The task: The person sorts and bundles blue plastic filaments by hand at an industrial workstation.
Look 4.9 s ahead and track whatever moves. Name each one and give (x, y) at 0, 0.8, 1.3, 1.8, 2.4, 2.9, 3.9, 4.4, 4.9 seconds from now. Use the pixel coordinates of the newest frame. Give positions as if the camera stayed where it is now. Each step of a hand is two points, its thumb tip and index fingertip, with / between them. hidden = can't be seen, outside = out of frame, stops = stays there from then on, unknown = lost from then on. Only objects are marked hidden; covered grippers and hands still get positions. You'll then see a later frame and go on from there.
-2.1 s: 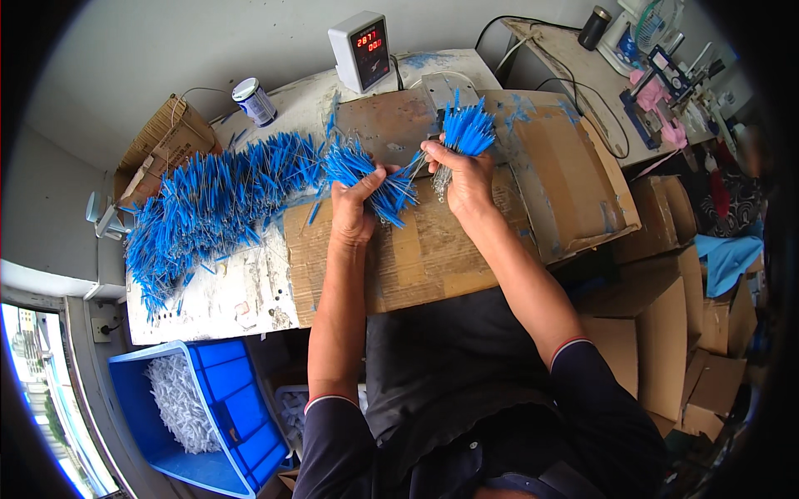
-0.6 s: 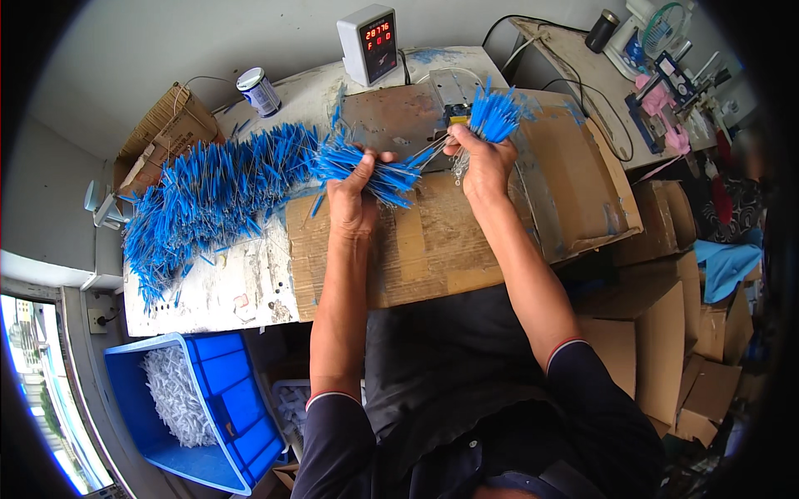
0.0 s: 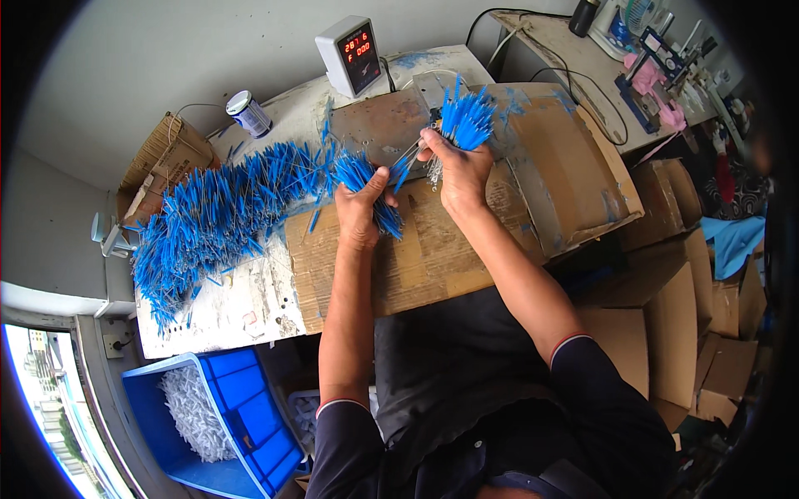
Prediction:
bundle of blue filaments: (367, 190) (365, 194) (363, 196) (358, 195) (371, 196) (372, 197) (380, 203) (378, 196) (383, 196)
bundle of blue filaments: (462, 130) (495, 110) (422, 171) (422, 152) (444, 138) (444, 132) (415, 148) (438, 148) (431, 149)
left hand: (383, 168)/(378, 169) (392, 178)/(385, 176) (387, 188)/(381, 175) (373, 181)/(372, 170) (397, 185)/(388, 177) (396, 185)/(390, 177) (403, 194)/(402, 181) (403, 190)/(398, 178) (409, 190)/(405, 182)
right hand: (430, 130)/(437, 127) (460, 113)/(467, 109) (430, 176)/(425, 166) (404, 170)/(407, 166) (414, 144)/(415, 139) (411, 140)/(417, 138) (399, 169)/(404, 164) (414, 159)/(419, 159) (409, 160)/(411, 160)

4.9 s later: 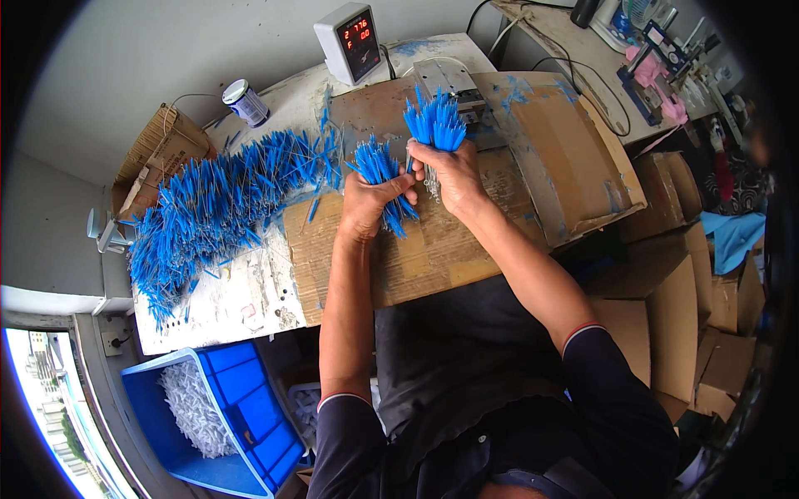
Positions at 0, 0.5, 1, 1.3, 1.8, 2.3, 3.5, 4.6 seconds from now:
bundle of blue filaments: (385, 183) (386, 182) (366, 175) (358, 173) (333, 175) (366, 180) (383, 184) (390, 192)
bundle of blue filaments: (434, 135) (441, 123) (507, 102) (456, 138) (447, 158) (426, 149) (417, 149) (410, 147)
left hand: (412, 177)/(408, 169) (413, 181)/(407, 172) (389, 163)/(382, 156) (373, 156)/(364, 154) (348, 157)/(339, 157) (389, 168)/(384, 161) (408, 186)/(402, 161) (412, 189)/(408, 167)
right hand: (411, 146)/(414, 146) (416, 137)/(421, 138) (473, 94)/(480, 95) (428, 135)/(433, 135) (417, 166)/(421, 164) (408, 162)/(406, 160) (400, 169)/(405, 166) (389, 172)/(391, 158)

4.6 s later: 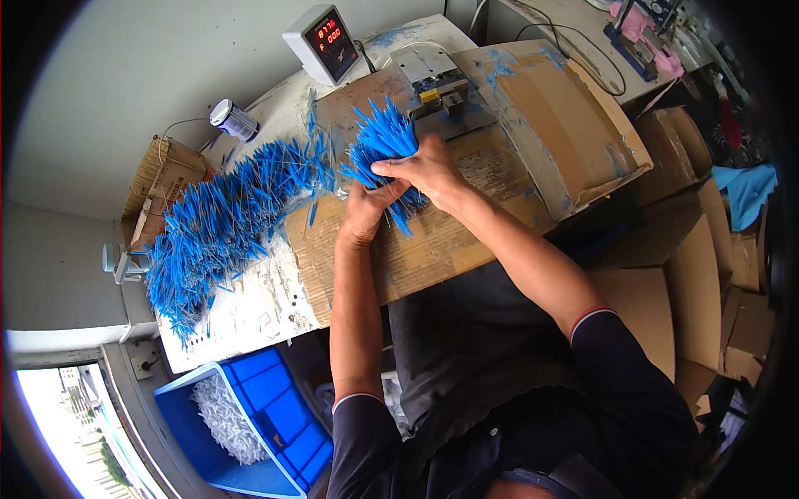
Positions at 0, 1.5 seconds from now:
bundle of blue filaments: (383, 187) (367, 168)
bundle of blue filaments: (393, 140) (436, 128)
left hand: (404, 181)/(397, 160) (387, 160)/(370, 144)
right hand: (375, 168)/(376, 154) (402, 143)/(412, 135)

